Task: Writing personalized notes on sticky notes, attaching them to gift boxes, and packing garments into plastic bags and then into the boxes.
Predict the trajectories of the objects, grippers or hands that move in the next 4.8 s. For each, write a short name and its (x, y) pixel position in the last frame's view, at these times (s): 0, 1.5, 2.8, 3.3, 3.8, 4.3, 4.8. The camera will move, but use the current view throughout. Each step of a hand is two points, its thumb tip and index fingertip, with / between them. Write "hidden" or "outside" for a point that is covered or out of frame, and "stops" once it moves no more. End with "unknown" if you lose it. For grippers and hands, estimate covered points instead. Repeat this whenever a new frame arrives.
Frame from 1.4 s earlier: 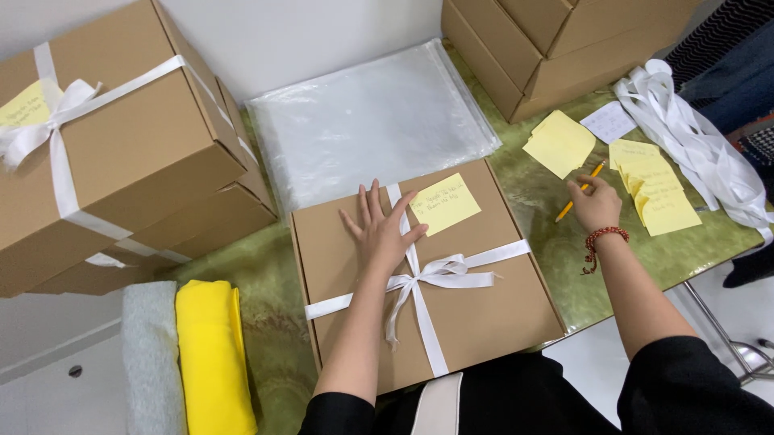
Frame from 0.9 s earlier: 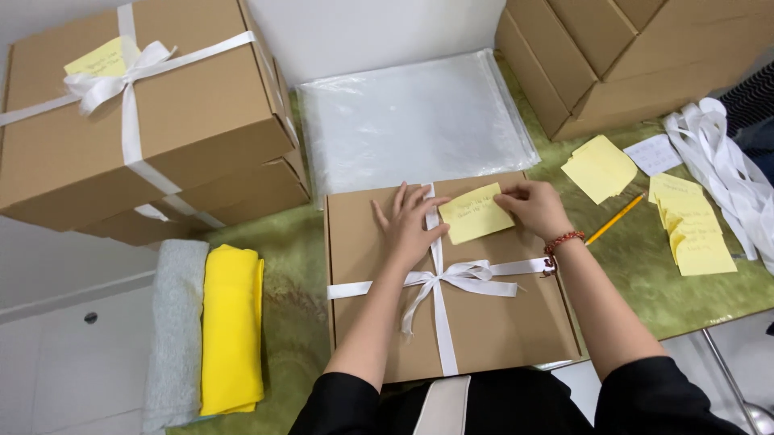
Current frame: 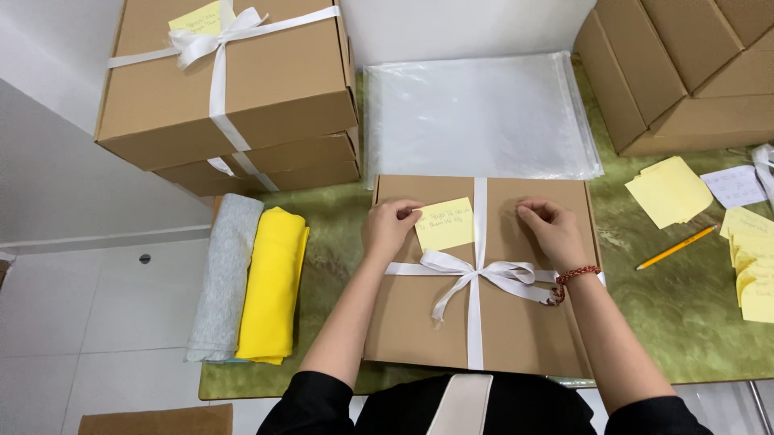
yellow handwritten sticky note: (444, 224) (458, 241) (479, 202) outside outside outside outside
cardboard box with white ribbon: (479, 273) (479, 273) (507, 241) (453, 12) (201, 31) (211, 23) (210, 23)
left hand: (419, 216)/(423, 205) (429, 230)/(429, 222) (381, 180)/(393, 184) (198, 137)/(223, 103) (210, 156)/(180, 170) (218, 154)/(177, 144) (277, 133)/(209, 97)
right hand: (519, 210)/(519, 205) (475, 221)/(499, 214) (626, 250)/(602, 259) (651, 18)/(619, 28) outside outside outside

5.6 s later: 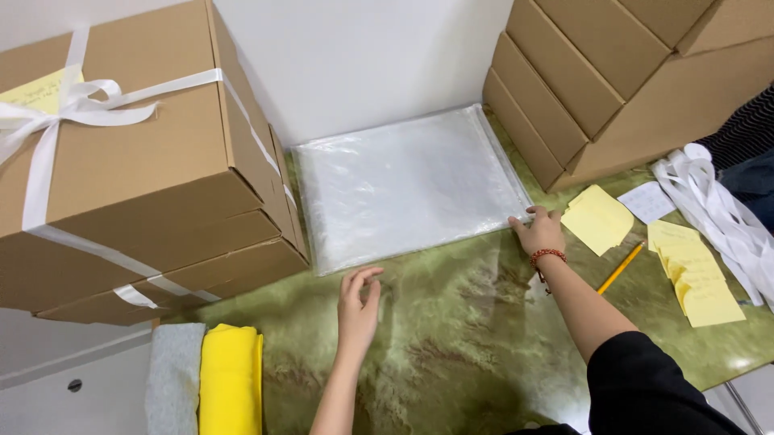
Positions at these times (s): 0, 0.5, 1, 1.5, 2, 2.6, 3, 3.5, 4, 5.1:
clear plastic zip bag: hidden (416, 187) (427, 221) (475, 259) (421, 255) (406, 265) (404, 269) (437, 242) (435, 246) (452, 245)
left hand: (376, 282)/(382, 269) (384, 291)/(389, 280) (468, 310)/(453, 309) (472, 317)/(466, 296) (360, 310)/(345, 293) (495, 327)/(490, 313) (487, 307)/(483, 314) (367, 338)/(362, 343) (404, 333)/(398, 323) (407, 324)/(422, 302)
right hand: (505, 218)/(527, 213) (516, 216)/(520, 221) (511, 299)/(506, 295) (466, 363)/(458, 366) (514, 288)/(515, 295) (498, 303)/(503, 323) (498, 304)/(501, 314) (547, 272)/(548, 279) (538, 280)/(546, 289) (410, 245)/(418, 200)

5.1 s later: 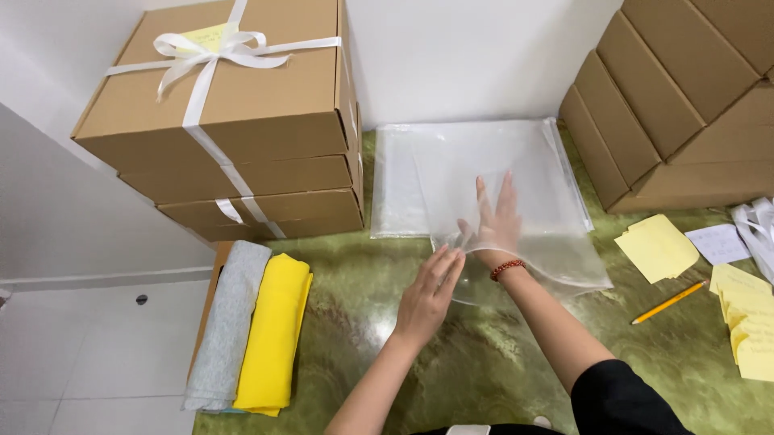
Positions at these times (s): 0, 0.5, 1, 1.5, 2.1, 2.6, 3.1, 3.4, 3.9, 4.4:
clear plastic zip bag: (502, 217) (476, 214) (486, 223) (486, 223) (481, 218) (482, 216) (489, 216) (490, 218) (478, 205) (483, 212)
rolled grey garment: (227, 324) (227, 324) (227, 318) (372, 292) (540, 319) (532, 324) (517, 320) (503, 246) (468, 199) (470, 201)
left hand: (446, 278)/(464, 257) (354, 286)/(355, 272) (252, 317)/(213, 298) (379, 302)/(358, 253) (460, 304)/(460, 285) (438, 292)/(445, 288) (434, 281)/(454, 247) (433, 287)/(462, 260) (437, 295)/(436, 288) (432, 266)/(422, 262)
right hand: (461, 218)/(478, 176) (454, 300)/(454, 266) (452, 307)/(451, 276) (434, 257)/(391, 278) (543, 295)/(559, 303) (539, 299)/(546, 302) (504, 283)/(503, 288) (512, 229)/(510, 240) (471, 198)/(486, 212) (478, 209)/(485, 198)

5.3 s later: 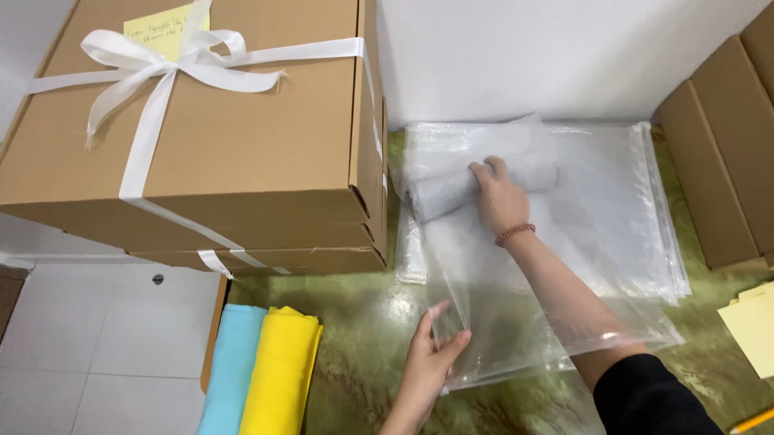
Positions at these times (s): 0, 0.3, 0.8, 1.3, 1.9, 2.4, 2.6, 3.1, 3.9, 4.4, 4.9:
clear plastic zip bag: (514, 260) (514, 257) (527, 301) (525, 340) (508, 300) (512, 305) (510, 310) (511, 333) (522, 365) (546, 418) (548, 422)
rolled grey garment: (481, 185) (474, 169) (495, 210) stops
left hand: (468, 332)/(451, 302) (459, 336)/(446, 309) (437, 352)/(434, 367) (428, 366)/(401, 350) (477, 288)/(457, 250) (462, 299)/(449, 262) (447, 315)/(432, 279) (414, 385)/(414, 348) (419, 414)/(422, 414) (451, 434)/(449, 434) (470, 431)/(468, 430)
right hand: (492, 191)/(473, 171) (492, 198)/(520, 154) (534, 370)/(525, 356) outside (497, 286)/(500, 253) (528, 270)/(538, 242) (561, 279)/(582, 257) (486, 385)/(494, 350) (429, 418)/(423, 402) (464, 420)/(459, 414) (475, 418)/(471, 413)

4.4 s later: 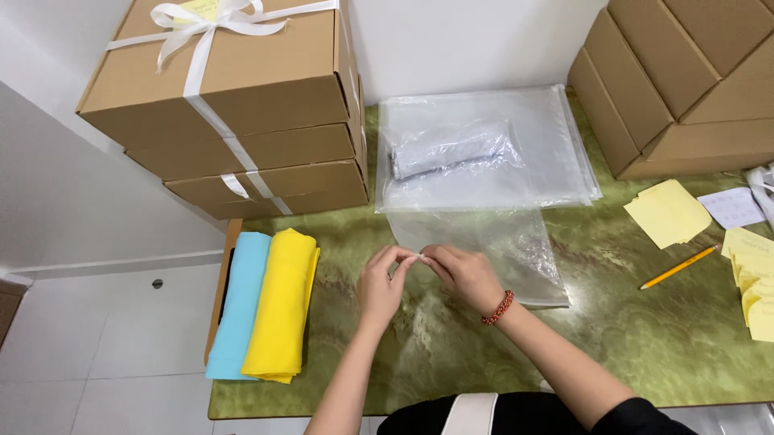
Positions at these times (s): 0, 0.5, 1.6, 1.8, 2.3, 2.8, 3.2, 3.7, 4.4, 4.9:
clear plastic zip bag: (469, 211) (472, 215) (452, 219) (452, 225) (465, 226) (475, 203) (471, 158) (467, 227) (468, 246) (468, 245)
rolled grey garment: (450, 151) (450, 151) (450, 151) (449, 155) (456, 161) (461, 163) (459, 155) (464, 197) (465, 216) (467, 218)
left hand: (415, 259)/(414, 260) (428, 253)/(427, 254) (371, 239)/(375, 245) (381, 225)/(370, 222) (393, 222)/(390, 229) (392, 176)/(395, 184) (390, 119)/(394, 125) (382, 271)/(393, 272) (387, 262)/(381, 259) (402, 194)/(397, 207)
right hand: (426, 258)/(423, 258) (435, 259)/(432, 260) (542, 231)/(544, 234) (528, 223)/(531, 232) (545, 218)/(540, 224) (571, 183)/(565, 184) (580, 129)/(574, 135) (562, 268)/(552, 273) (554, 255)/(556, 261) (521, 188)/(530, 201)

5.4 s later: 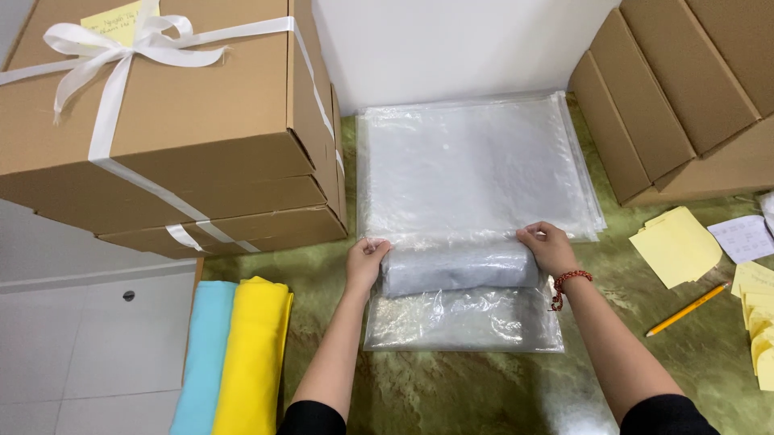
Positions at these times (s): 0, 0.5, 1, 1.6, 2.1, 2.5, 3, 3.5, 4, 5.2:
clear plastic zip bag: (462, 296) (462, 298) (468, 311) (464, 317) (485, 317) stops
rolled grey garment: (460, 268) (460, 279) (467, 283) (462, 287) stops
plain cardboard box: hidden hidden hidden hidden hidden hidden outside outside outside (682, 143)
left hand: (390, 243)/(386, 241) (372, 236)/(368, 237) (424, 284)/(415, 262) (430, 332)/(400, 296) (418, 402)/(399, 368) (481, 405)/(471, 362) (685, 279)/(692, 249) outside outside (462, 258)/(412, 216)
right hand: (516, 231)/(523, 232) (527, 230)/(530, 231) (522, 242)/(521, 228) (482, 324)/(494, 287) (576, 406)/(596, 373) (580, 404)/(592, 367) outside outside outside (631, 219)/(637, 197)

